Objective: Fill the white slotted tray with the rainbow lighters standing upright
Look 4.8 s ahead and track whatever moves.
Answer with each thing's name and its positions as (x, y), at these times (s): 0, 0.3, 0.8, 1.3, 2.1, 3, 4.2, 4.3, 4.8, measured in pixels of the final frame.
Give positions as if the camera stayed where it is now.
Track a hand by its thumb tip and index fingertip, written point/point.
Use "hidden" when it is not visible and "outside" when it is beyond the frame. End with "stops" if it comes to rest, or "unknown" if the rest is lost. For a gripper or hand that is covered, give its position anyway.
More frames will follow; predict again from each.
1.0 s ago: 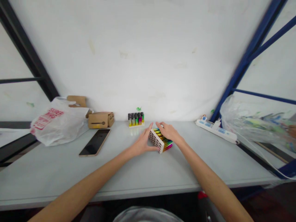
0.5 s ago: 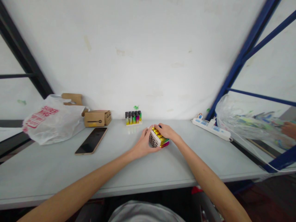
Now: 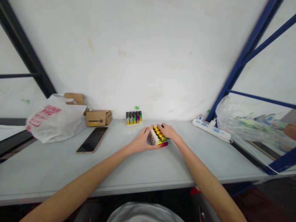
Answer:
bunch of rainbow lighters: (160, 131) (161, 131) (164, 130) (177, 130) (175, 131) (179, 132) (179, 132) (179, 132) hidden
bunch of rainbow lighters: hidden hidden hidden (159, 131) (159, 131) (160, 134) (162, 133) (162, 133) (175, 126)
right hand: (157, 124)/(159, 128) (158, 124)/(161, 129) (159, 123)/(160, 128) (175, 122)/(177, 123) (175, 125)/(176, 125) (152, 127)/(150, 126) (159, 128)/(158, 129) (159, 127)/(159, 129) (172, 119)/(172, 124)

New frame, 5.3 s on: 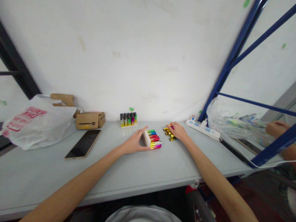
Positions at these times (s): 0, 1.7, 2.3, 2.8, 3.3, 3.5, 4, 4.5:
bunch of rainbow lighters: (154, 136) (154, 136) (154, 139) (157, 138) (160, 137) (161, 137) stops
right hand: (167, 126)/(170, 128) (163, 129)/(163, 127) (148, 137)/(146, 131) unknown

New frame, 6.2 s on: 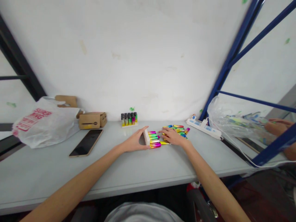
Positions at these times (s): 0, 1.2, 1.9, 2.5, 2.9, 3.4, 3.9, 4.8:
white slotted tray: (147, 138) (146, 137) (146, 137) (146, 137) (146, 137) (146, 137) (146, 137) (141, 135)
bunch of rainbow lighters: (154, 139) (154, 139) (155, 140) (155, 139) (158, 137) (162, 136) (165, 137) hidden
pile of rainbow lighters: hidden (177, 134) (177, 134) (177, 134) (178, 135) (181, 134) (182, 135) (183, 135)
left hand: (150, 148)/(148, 126) (149, 148)/(148, 126) (149, 148)/(148, 126) (149, 148)/(148, 125) (150, 148)/(148, 126) (150, 148)/(148, 126) (150, 148)/(148, 126) (144, 145)/(144, 125)

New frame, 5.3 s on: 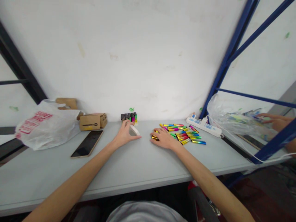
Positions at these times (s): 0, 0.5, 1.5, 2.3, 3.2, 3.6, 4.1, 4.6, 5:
white slotted tray: (135, 131) (142, 133) (147, 123) stops
bunch of rainbow lighters: (157, 136) (163, 135) hidden hidden hidden hidden hidden hidden hidden
pile of rainbow lighters: (185, 134) (185, 135) (179, 137) (178, 137) (179, 142) (177, 140) stops
left hand: (141, 136)/(135, 125) (143, 139)/(138, 134) (146, 127)/(146, 126) (163, 128)/(162, 122) (175, 129)/(174, 128) (164, 134)/(163, 127) (171, 127)/(171, 126) (180, 156)/(182, 143) (168, 148)/(169, 133)
right hand: (151, 140)/(151, 137) (161, 134)/(159, 131) (184, 125)/(187, 124) (173, 126)/(173, 126) (184, 130)/(183, 127) (185, 149)/(187, 136) (173, 144)/(177, 134) (176, 124)/(176, 125) (178, 122)/(176, 124)

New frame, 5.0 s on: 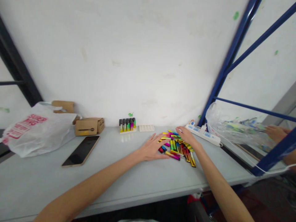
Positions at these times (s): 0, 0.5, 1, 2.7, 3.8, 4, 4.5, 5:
white slotted tray: (128, 131) (127, 131) (131, 138) (152, 135) (153, 139) (153, 140) stops
pile of rainbow lighters: (177, 146) (178, 145) (181, 146) stops
batch of black-capped rainbow lighters: (128, 125) (128, 125) (131, 131) (159, 135) (161, 141) (162, 142) (161, 141) (159, 142)
left hand: (167, 157)/(169, 140) (127, 134)/(120, 120) (128, 141)/(127, 129) (158, 133)/(153, 131) (159, 134)/(156, 130) (160, 133)/(156, 130) (159, 133)/(155, 130) (157, 134)/(156, 130)
right hand: (177, 129)/(176, 131) (141, 151)/(142, 140) (153, 140)/(153, 138) (162, 124)/(158, 127) (167, 128)/(166, 131) (169, 128)/(168, 131) (168, 129)/(166, 131) (164, 128)/(165, 133)

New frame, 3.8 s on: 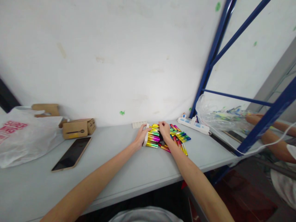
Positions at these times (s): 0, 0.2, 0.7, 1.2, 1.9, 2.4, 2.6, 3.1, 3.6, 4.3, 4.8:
white slotted tray: (140, 125) (140, 125) (140, 125) (140, 125) (140, 125) (140, 125) (140, 125) (140, 125) (138, 126) (126, 149) (129, 148)
white slotted tray: (146, 135) (146, 136) (146, 136) (144, 136) (145, 134) (137, 129) (135, 130) (115, 130) (122, 128) stops
pile of rainbow lighters: (173, 138) (173, 138) (173, 138) (173, 138) (173, 138) (173, 138) (173, 138) (173, 138) (173, 138) (173, 138) (164, 140)
batch of black-capped rainbow lighters: (154, 136) (155, 137) (154, 136) (152, 137) (154, 140) (153, 143) (153, 143) hidden hidden hidden hidden
left hand: (152, 129)/(149, 126) (152, 129)/(149, 126) (151, 129)/(148, 126) (150, 130)/(148, 126) (147, 126)/(145, 123) (138, 122)/(136, 121) (136, 124)/(130, 124) (116, 127)/(109, 127) (121, 132)/(121, 129) (120, 124)/(122, 122) (126, 157)/(125, 144)
right hand: (160, 123)/(159, 126) (161, 123)/(160, 126) (161, 123)/(159, 126) (156, 123)/(158, 128) (147, 126)/(148, 132) (153, 125)/(154, 130) (152, 127)/(154, 131) (145, 128)/(145, 128) (144, 129)/(140, 129) (132, 151)/(131, 152) (147, 168)/(144, 152)

